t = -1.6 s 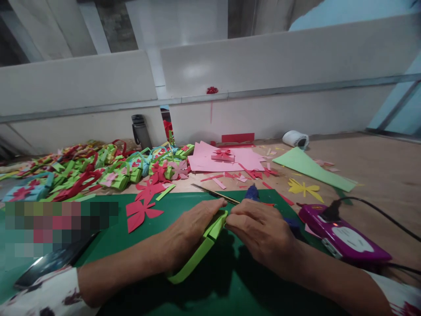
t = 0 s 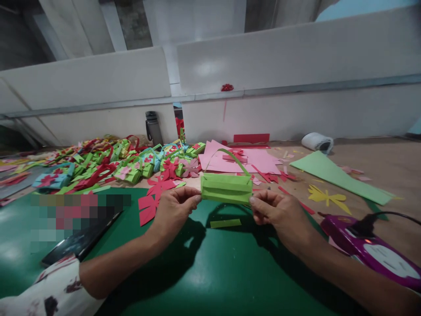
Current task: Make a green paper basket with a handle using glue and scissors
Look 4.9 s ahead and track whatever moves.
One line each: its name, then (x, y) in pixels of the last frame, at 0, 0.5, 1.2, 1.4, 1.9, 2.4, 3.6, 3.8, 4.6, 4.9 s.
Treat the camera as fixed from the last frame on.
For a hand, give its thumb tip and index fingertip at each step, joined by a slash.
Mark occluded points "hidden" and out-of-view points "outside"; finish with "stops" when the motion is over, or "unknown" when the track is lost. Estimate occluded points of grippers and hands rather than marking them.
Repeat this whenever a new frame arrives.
green paper basket with handle: (226, 188) (226, 187) (225, 190) (226, 190) (224, 189) (225, 191) (208, 210) (211, 210) (215, 217) (215, 218)
left hand: (204, 196)/(201, 197) (202, 196)/(202, 194) (205, 198)/(200, 201) (204, 199)/(199, 202) (204, 197)/(201, 199) (204, 200)/(199, 204) (200, 181)/(215, 189) (201, 183)/(215, 190) (215, 190)/(225, 199) (216, 194)/(222, 195)
right hand: (247, 197)/(258, 211) (248, 199)/(255, 211) (248, 199)/(257, 213) (248, 198)/(258, 213) (246, 200)/(255, 214) (248, 200)/(259, 217) (237, 247)/(234, 246) (243, 234)/(236, 235) (250, 248)/(233, 236) (249, 248)/(237, 242)

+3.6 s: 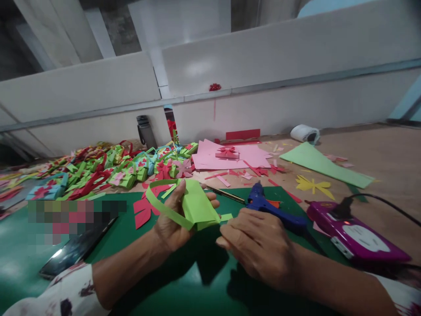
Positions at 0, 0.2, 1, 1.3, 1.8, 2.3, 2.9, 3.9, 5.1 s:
green paper basket with handle: (197, 206) (199, 206) (202, 212) (203, 213) (204, 211) (209, 214) (212, 223) (210, 225) (207, 226)
left hand: (189, 179)/(204, 186) (189, 182)/(204, 187) (200, 186)/(212, 195) (202, 190)/(210, 191) (202, 195)/(194, 172) (206, 200)/(204, 176) (213, 228)/(213, 186) (219, 246)/(222, 204) (222, 255)/(226, 210)
right hand: (223, 238)/(220, 237) (228, 225)/(223, 227) (234, 237)/(221, 228) (234, 237)/(225, 233) (241, 225)/(231, 217) (243, 219)/(246, 235) (220, 223)/(219, 212) (225, 211)/(223, 203) (235, 226)/(220, 213)

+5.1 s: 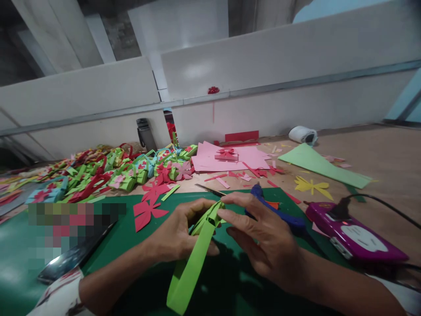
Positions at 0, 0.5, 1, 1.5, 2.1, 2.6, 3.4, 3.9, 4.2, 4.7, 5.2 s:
green paper basket with handle: (206, 228) (208, 231) (208, 231) (208, 234) (208, 232) (208, 232) (206, 226) (195, 218) (202, 214) (203, 213) (208, 205)
left hand: (221, 257)/(225, 212) (223, 264)/(228, 217) (222, 270)/(223, 223) (222, 270)/(227, 224) (222, 271)/(225, 226) (222, 272)/(227, 224) (219, 259)/(223, 200) (191, 182)/(202, 192) (192, 181)/(203, 195) (195, 182)/(200, 190) (199, 191)/(204, 193)
right hand: (234, 228)/(219, 215) (233, 234)/(218, 226) (230, 228)/(222, 213) (231, 239)/(222, 227) (228, 234)/(223, 218) (228, 239)/(222, 221) (232, 233)/(225, 212) (218, 261)/(216, 231) (218, 240)/(219, 230) (221, 232)/(219, 224) (229, 215)/(223, 209)

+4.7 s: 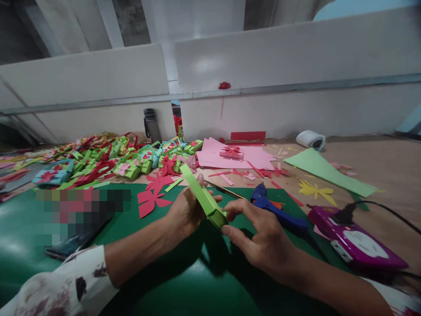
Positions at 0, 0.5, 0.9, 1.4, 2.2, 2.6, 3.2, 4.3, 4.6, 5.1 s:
green paper basket with handle: (209, 205) (215, 198) (215, 198) (220, 208) (217, 209) (217, 208) (216, 209) (222, 211) stops
left hand: (203, 176)/(207, 184) (206, 184)/(211, 187) (205, 184)/(211, 187) (219, 184)/(223, 196) (223, 181)/(219, 198) (222, 181)/(217, 197) (221, 180)/(217, 197) (235, 247)/(239, 188) (229, 253)/(238, 187) (233, 248)/(233, 193)
right hand: (227, 224)/(226, 217) (236, 210)/(231, 204) (230, 215)/(227, 204) (238, 212)/(231, 204) (234, 216)/(229, 220) (234, 214)/(228, 215) (234, 214)/(231, 220) (233, 203)/(241, 215) (233, 200)/(238, 210) (228, 217)/(230, 205)

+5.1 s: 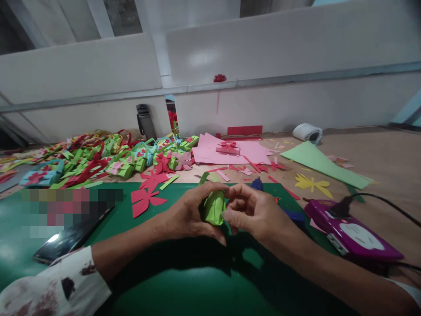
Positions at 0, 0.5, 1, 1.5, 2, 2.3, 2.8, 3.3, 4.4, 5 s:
green paper basket with handle: (214, 207) (217, 216) (214, 212) (217, 218) (219, 219) (212, 205) (202, 196) (201, 194) (203, 200) (201, 190)
left hand: (228, 247)/(228, 190) (229, 258)/(236, 195) (225, 250)/(232, 185) (229, 252)/(239, 190) (229, 253)/(244, 196) (228, 245)/(229, 178) (224, 223)/(212, 176) (217, 215)/(208, 172) (200, 180)/(193, 166) (191, 169)/(185, 158)
right hand: (222, 215)/(225, 202) (223, 222)/(223, 174) (232, 208)/(227, 189) (222, 229)/(232, 237) (225, 227)/(232, 239) (231, 211)/(229, 212) (224, 212)/(220, 208) (217, 228)/(209, 197) (216, 222)/(214, 186) (213, 210)/(219, 177)

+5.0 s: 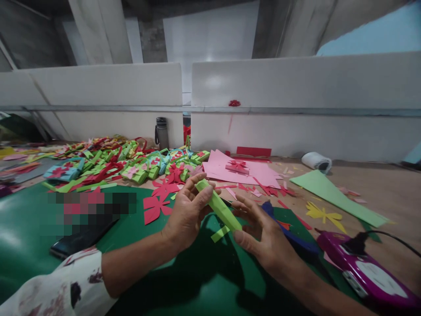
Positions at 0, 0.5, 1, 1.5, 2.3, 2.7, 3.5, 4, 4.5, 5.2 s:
green paper basket with handle: (218, 206) (224, 205) (224, 208) (223, 211) (222, 204) (228, 217) (222, 208) (222, 205) (215, 205) (212, 205)
left hand: (214, 186)/(205, 174) (230, 208)/(205, 173) (221, 197)/(207, 174) (210, 185)/(211, 184) (227, 215)/(226, 178) (229, 230)/(236, 195) (194, 203)/(192, 207) (201, 212)/(195, 207) (212, 204)/(199, 178) (215, 193)/(206, 173)
right hand: (230, 228)/(234, 196) (237, 227)/(235, 192) (233, 230)/(230, 197) (230, 231)/(224, 203) (241, 219)/(240, 200) (241, 221)/(246, 229) (243, 211)/(246, 222) (244, 211)/(248, 221) (237, 213)/(241, 224) (242, 217)/(244, 224)

